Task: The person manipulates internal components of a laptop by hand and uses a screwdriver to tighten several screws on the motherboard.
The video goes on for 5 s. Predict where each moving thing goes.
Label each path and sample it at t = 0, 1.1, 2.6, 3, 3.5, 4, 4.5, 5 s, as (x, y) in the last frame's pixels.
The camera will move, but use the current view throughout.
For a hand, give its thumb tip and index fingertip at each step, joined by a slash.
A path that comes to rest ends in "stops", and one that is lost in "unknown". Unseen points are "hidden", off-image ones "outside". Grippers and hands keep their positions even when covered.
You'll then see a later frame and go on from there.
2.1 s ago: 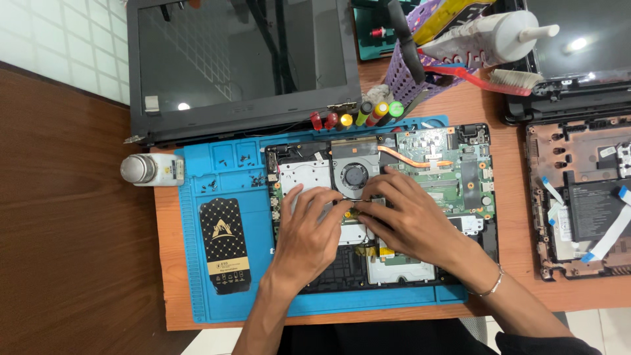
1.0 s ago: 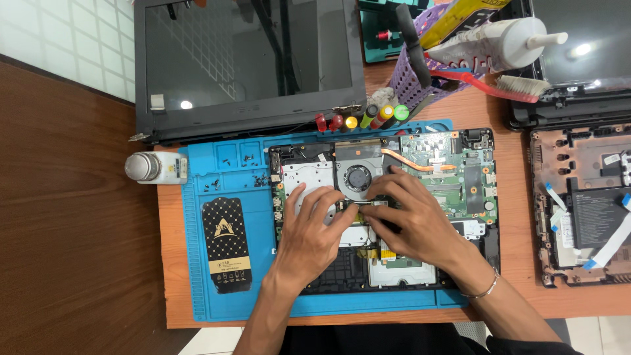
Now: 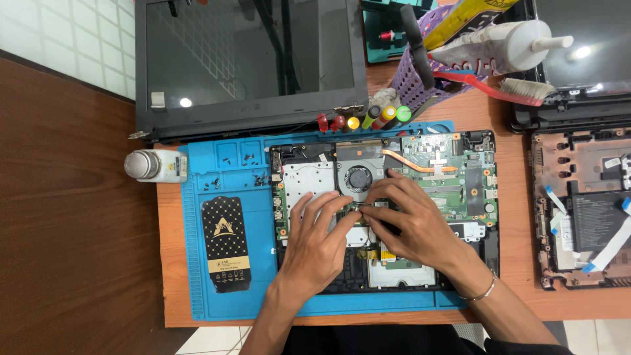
right hand: (369, 220)/(362, 211) (368, 223)/(361, 213) (366, 226)/(360, 215) (368, 227)/(359, 212) (370, 234)/(358, 214) (372, 232)/(359, 213) (372, 236)/(360, 216) (373, 238)/(357, 215)

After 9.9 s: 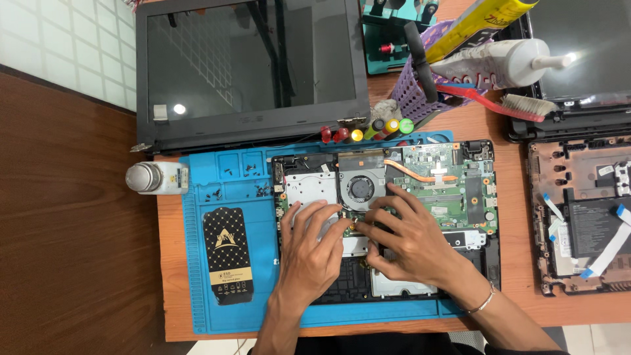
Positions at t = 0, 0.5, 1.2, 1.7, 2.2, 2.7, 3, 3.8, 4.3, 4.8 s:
left hand: (339, 236)/(347, 223) (338, 237)/(346, 222) (337, 236)/(346, 222) (346, 243)/(353, 230) (337, 242)/(347, 235) (342, 246)/(355, 234) (344, 245)/(356, 232) (352, 252)/(372, 231) (364, 253)/(373, 224) (369, 253)/(376, 231)
right hand: (372, 247)/(356, 226) (373, 246)/(356, 225) (373, 246)/(359, 224) (374, 237)/(371, 225) (375, 236)/(376, 224) (375, 232)/(378, 224) (377, 233)/(380, 224) (388, 228)/(386, 220) (393, 217)/(392, 207) (395, 213)/(392, 198)

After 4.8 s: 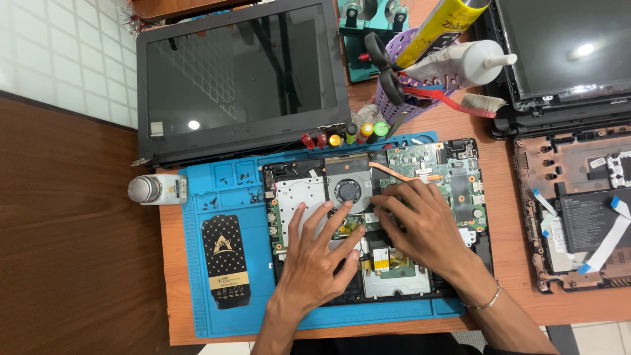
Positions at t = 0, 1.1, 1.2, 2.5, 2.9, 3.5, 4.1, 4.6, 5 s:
lime-green screwdriver with black cap: (351, 135) (351, 135) (351, 135) (351, 135) (351, 135) (352, 139) (351, 136) (341, 140) (263, 177)
left hand: (356, 255)/(363, 233) (345, 230)/(340, 200) (345, 229)/(339, 198) (339, 214)/(336, 202) (341, 186)/(338, 183) (355, 143)/(352, 128) (354, 138)/(353, 126) (341, 138)/(332, 125) (242, 172)/(231, 166)
right hand: (379, 215)/(375, 200) (380, 212)/(378, 191) (379, 212)/(378, 192) (381, 205)/(381, 193) (388, 197)/(387, 188) (380, 173)/(378, 159) (376, 171)/(374, 157) (371, 176)/(370, 156) (348, 191)/(345, 163)

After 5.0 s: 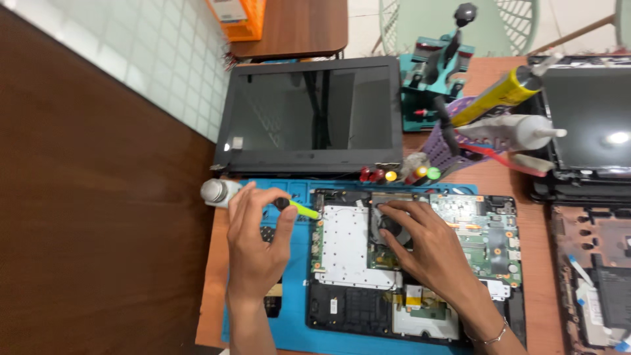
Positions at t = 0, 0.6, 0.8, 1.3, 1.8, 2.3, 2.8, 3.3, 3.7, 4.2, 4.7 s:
lime-green screwdriver with black cap: (306, 211) (256, 216) (247, 213) (253, 218) (243, 216) (242, 223) (289, 246) (309, 269) (320, 273) (325, 274) (306, 298)
left hand: (295, 206)/(285, 199) (235, 219)/(233, 213) (226, 214)/(224, 207) (232, 219)/(227, 211) (221, 218)/(217, 210) (210, 224)/(208, 217) (260, 242)/(259, 231) (285, 266)/(283, 253) (298, 274)/(294, 260) (307, 274)/(301, 262) (285, 298)/(282, 295)
right hand: (383, 234)/(382, 207) (339, 240)/(337, 215) (328, 243)/(325, 217) (321, 246)/(317, 219) (322, 248)/(318, 221) (318, 251)/(315, 222) (324, 270)/(328, 255) (344, 289)/(346, 282) (355, 294)/(353, 282) (364, 294)/(361, 281) (350, 305)/(348, 293)

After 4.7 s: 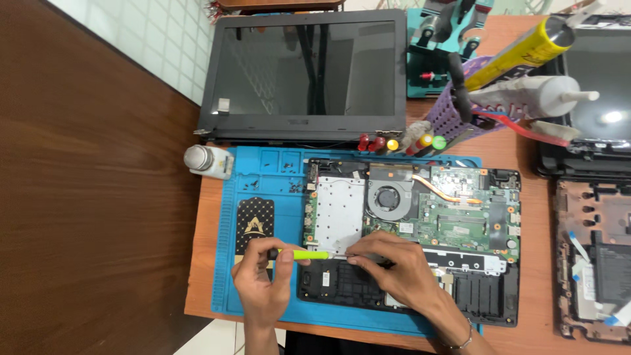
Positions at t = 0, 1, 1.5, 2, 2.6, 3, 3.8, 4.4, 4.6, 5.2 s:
lime-green screwdriver with black cap: (310, 254) (318, 251) (337, 222) (354, 180) (362, 173) (363, 173) hidden hidden hidden hidden
left hand: (290, 249)/(287, 247) (300, 249)/(296, 245) (328, 221)/(316, 213) (352, 176)/(340, 172) (364, 170)/(353, 167) (367, 170)/(356, 165) (385, 187)/(385, 172) (375, 189)/(387, 171) (397, 179)/(384, 167) (380, 191)/(398, 154)
right hand: (354, 262)/(352, 251) (360, 255)/(358, 242) (406, 232)/(404, 209) (393, 232)/(390, 200) (382, 234)/(383, 197) stops

